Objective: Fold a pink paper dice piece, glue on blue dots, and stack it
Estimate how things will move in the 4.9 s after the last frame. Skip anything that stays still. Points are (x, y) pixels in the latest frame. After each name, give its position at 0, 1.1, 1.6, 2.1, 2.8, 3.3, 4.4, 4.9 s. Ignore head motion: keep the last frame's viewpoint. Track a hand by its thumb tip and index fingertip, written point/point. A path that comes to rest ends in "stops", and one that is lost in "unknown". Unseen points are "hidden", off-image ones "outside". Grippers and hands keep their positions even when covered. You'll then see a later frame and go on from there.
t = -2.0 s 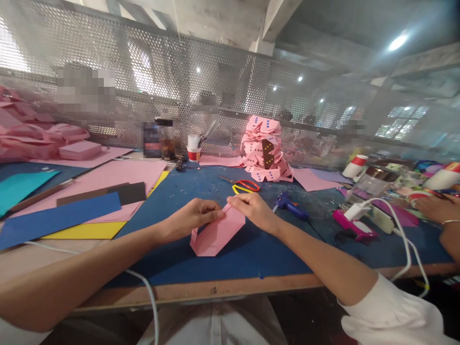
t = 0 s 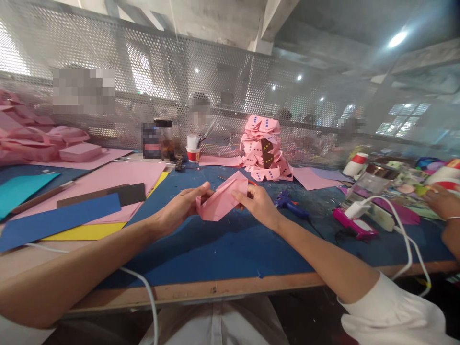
folded pink paper piece: (223, 197) (226, 195) (220, 201) (214, 197) (214, 203) (213, 213) (213, 223) (214, 223)
left hand: (212, 185)/(220, 201) (218, 202)/(217, 201) (221, 208)/(220, 203) (217, 203)/(216, 199) (218, 209)/(221, 202) (214, 221)/(213, 205) (205, 223)/(215, 230) (203, 225)/(212, 231)
right hand: (231, 193)/(236, 203) (232, 191)/(234, 201) (226, 199)/(229, 207) (234, 196)/(236, 179) (228, 206)/(226, 205) (222, 218)/(224, 217) (223, 223)/(223, 222) (223, 220)/(224, 222)

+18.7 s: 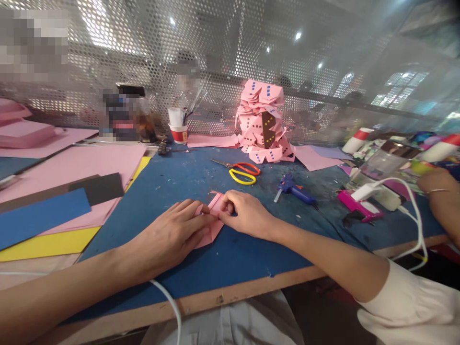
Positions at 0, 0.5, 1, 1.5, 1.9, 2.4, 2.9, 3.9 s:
left hand: (205, 227)/(217, 225) (204, 227)/(212, 229) (206, 227)/(212, 227) (203, 227)/(216, 225) (202, 223)/(219, 219) (200, 217)/(213, 197) (194, 216)/(202, 184) (205, 229)/(210, 227)
right hand: (221, 214)/(225, 212) (222, 214)/(223, 211) (228, 215)/(222, 211) (234, 202)/(228, 200) (236, 197)/(224, 186) (235, 197)/(222, 192) (236, 202)/(227, 199) (236, 204)/(229, 211)

